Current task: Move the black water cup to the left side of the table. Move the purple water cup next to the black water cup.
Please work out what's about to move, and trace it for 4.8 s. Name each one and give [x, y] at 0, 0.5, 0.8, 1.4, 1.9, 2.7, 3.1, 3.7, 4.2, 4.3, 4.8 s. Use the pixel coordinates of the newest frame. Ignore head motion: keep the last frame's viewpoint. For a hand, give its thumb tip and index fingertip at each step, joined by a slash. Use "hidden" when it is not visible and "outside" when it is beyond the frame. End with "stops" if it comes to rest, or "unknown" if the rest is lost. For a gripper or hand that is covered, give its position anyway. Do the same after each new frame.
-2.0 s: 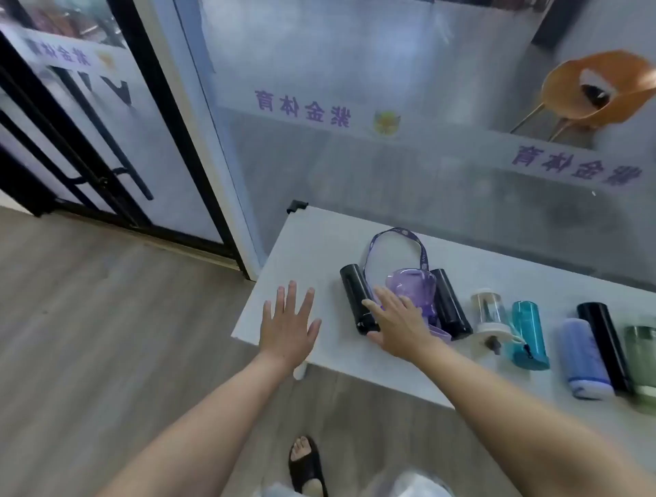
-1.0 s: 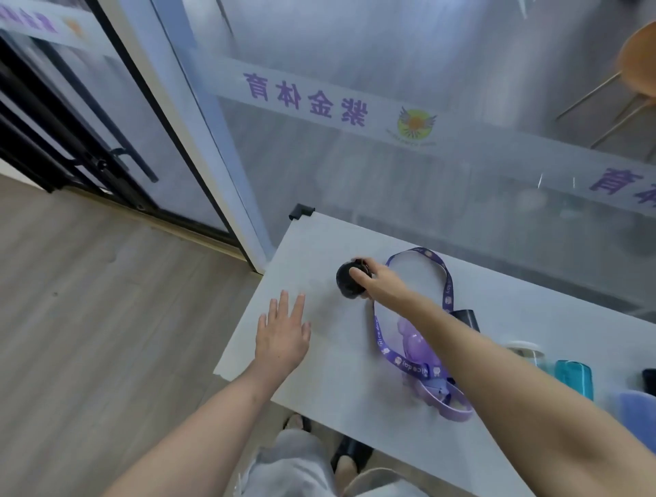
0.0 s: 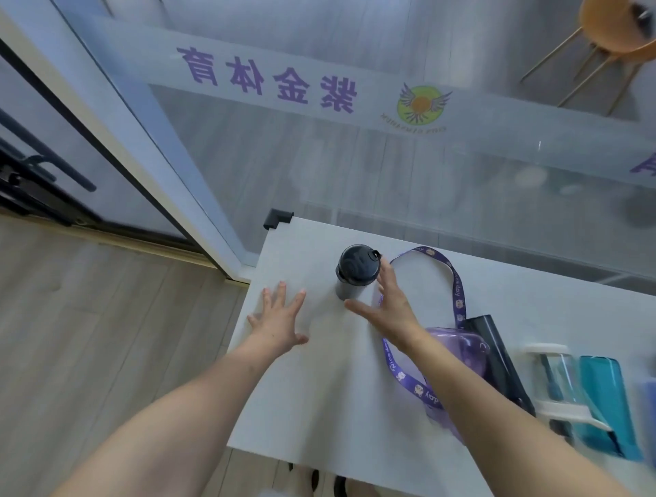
black lidded water cup: [356, 273] [354, 273] [346, 236] [340, 222] stops
purple water cup with strap: [459, 364] [459, 364] [459, 364] [459, 364] [459, 364] [459, 364] [448, 370] [429, 322] [429, 322] [426, 318] [421, 308]
left hand: [307, 337]/[303, 290] [301, 339]/[303, 285] [302, 338]/[305, 284] [302, 338]/[305, 283] [302, 338]/[304, 284] [357, 383]/[355, 327] stops
right hand: [345, 302]/[373, 256] [342, 299]/[356, 275] [334, 263]/[351, 238] [330, 250]/[344, 230] [328, 250]/[346, 229] [450, 391]/[455, 370] [471, 436]/[475, 429] [428, 282]/[430, 285] [431, 300]/[449, 260] [418, 332]/[439, 272] [421, 329]/[443, 277]

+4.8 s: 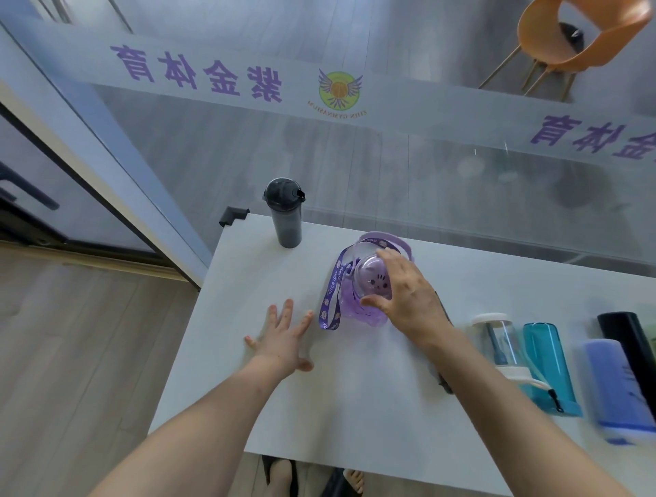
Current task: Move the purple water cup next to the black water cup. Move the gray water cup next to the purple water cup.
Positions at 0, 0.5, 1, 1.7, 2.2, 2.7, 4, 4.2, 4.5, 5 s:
purple water cup with strap: [367, 286] [353, 242] [352, 236] stops
gray water cup with wrist loop: [443, 377] [443, 377] [443, 377] [443, 377] [447, 338] [514, 322] [485, 277] [482, 272] [476, 245] [464, 238]
left hand: [311, 367]/[310, 310] [312, 367]/[311, 311] [310, 367]/[311, 312] [313, 363]/[311, 310] [370, 373]/[368, 329] [380, 372]/[374, 329] [401, 364]/[393, 314] stops
right hand: [363, 302]/[381, 252] [348, 253]/[363, 208] [349, 244]/[362, 200] [401, 279]/[408, 253] [424, 366]/[433, 325] [460, 323]/[462, 300] [449, 288]/[465, 242] [450, 282]/[472, 242] [444, 252]/[471, 223] [439, 246]/[467, 216]

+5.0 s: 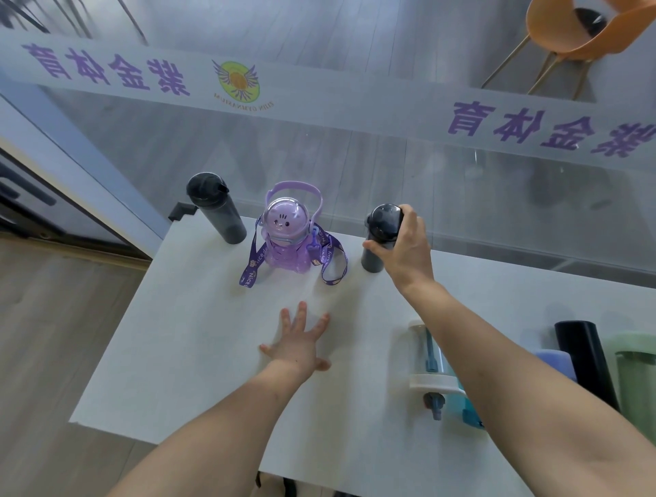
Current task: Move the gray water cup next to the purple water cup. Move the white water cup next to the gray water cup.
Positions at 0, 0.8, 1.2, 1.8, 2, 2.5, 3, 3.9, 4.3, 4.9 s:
white clear water cup with spout: [433, 369] [433, 369] [433, 369] [428, 341] [446, 306] [457, 311] [453, 312] [445, 264] [444, 259] [444, 259]
left hand: [327, 365]/[329, 314] [325, 365]/[329, 314] [333, 365]/[328, 314] [363, 381]/[361, 323] [363, 382]/[362, 322] [363, 381]/[361, 323] [363, 381]/[361, 322] [372, 378]/[373, 317] stops
right hand: [365, 244]/[396, 213] [359, 248]/[396, 210] [410, 311]/[417, 285] [431, 329]/[426, 307] [462, 290]/[447, 289] [475, 329]/[465, 269] [436, 310]/[471, 289] [429, 270]/[462, 255] [427, 266]/[462, 250] [426, 268]/[470, 242]

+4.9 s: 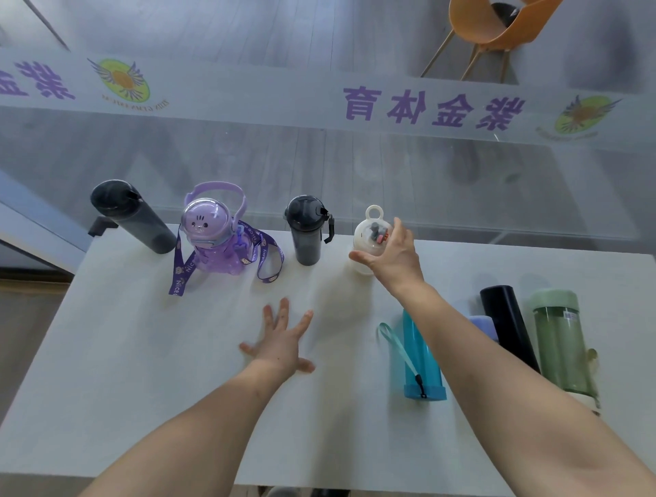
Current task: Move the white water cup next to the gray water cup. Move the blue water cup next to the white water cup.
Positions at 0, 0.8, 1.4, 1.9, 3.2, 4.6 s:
teal blue water cup: [421, 360] [421, 360] [443, 283] [451, 269] [446, 245] [441, 246]
left hand: [313, 369]/[310, 310] [360, 388]/[350, 335] [376, 374]/[363, 326] [380, 385]/[369, 328] [391, 373]/[376, 314] [390, 372]/[376, 314]
right hand: [351, 253]/[391, 224] [424, 394]/[410, 349] [449, 270]/[442, 278] [467, 244]/[467, 251] [443, 245]/[454, 224] [442, 247]/[462, 220]

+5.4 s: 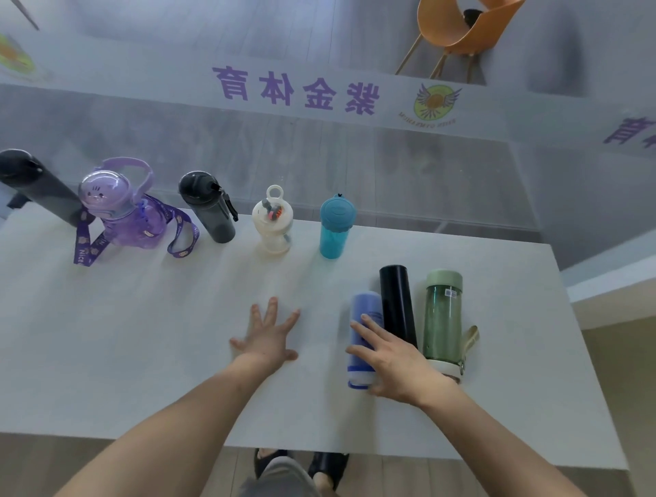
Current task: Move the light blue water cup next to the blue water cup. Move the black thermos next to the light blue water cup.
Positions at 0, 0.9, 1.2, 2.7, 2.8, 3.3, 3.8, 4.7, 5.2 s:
light blue water cup: [365, 338] [366, 271] [364, 276] [402, 232] stops
black thermos: [399, 307] [399, 307] [399, 307] [399, 307] [399, 307] [399, 307] [399, 307] [413, 319] [515, 228]
left hand: [295, 353]/[298, 308] [299, 344]/[299, 308] [306, 348]/[305, 306] [360, 325]/[336, 296] [360, 325]/[336, 297] [361, 326]/[337, 297] [357, 325]/[336, 297] [352, 343]/[344, 311] [403, 332]/[388, 307]
right hand: [362, 389]/[349, 349] [380, 245]/[371, 245] [377, 251]/[367, 249] [394, 234]/[417, 206] [396, 234]/[419, 205] [394, 235]/[419, 207] [415, 260]/[425, 235] [409, 337]/[406, 294] [480, 249]/[500, 222]

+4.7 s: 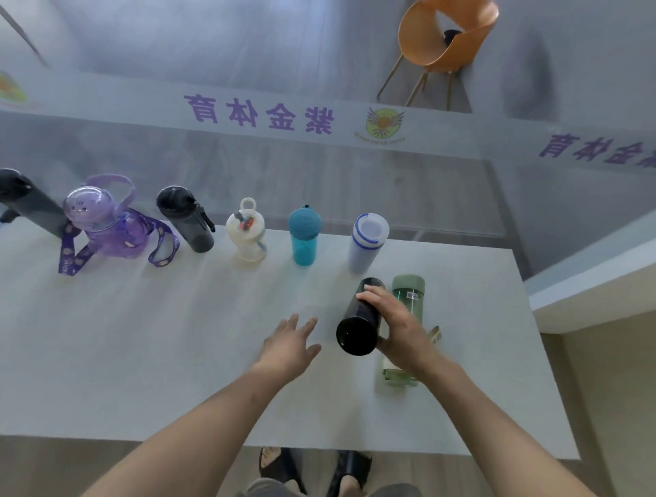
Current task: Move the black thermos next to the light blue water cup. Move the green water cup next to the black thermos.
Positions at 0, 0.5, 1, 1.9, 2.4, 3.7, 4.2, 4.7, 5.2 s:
black thermos: [362, 317] [450, 233] [437, 240] [436, 238] [437, 240] [432, 245] stops
green water cup: [404, 328] [404, 328] [404, 328] [404, 328] [404, 328] [452, 314] [507, 288] [503, 298] [505, 273]
left hand: [318, 343]/[313, 314] [367, 333]/[355, 310] [406, 322]/[369, 302] [404, 324]/[368, 308] [405, 325]/[369, 308] [403, 345]/[399, 321] [409, 338]/[406, 311] [405, 340]/[407, 314] [403, 347]/[407, 314]
right hand: [366, 335]/[361, 295] [425, 253]/[443, 228] [417, 254]/[433, 236] [420, 253]/[433, 237] [421, 255]/[435, 239] [458, 330]/[464, 293] [488, 305]/[512, 289] [480, 317]/[503, 301] [479, 287]/[513, 287]

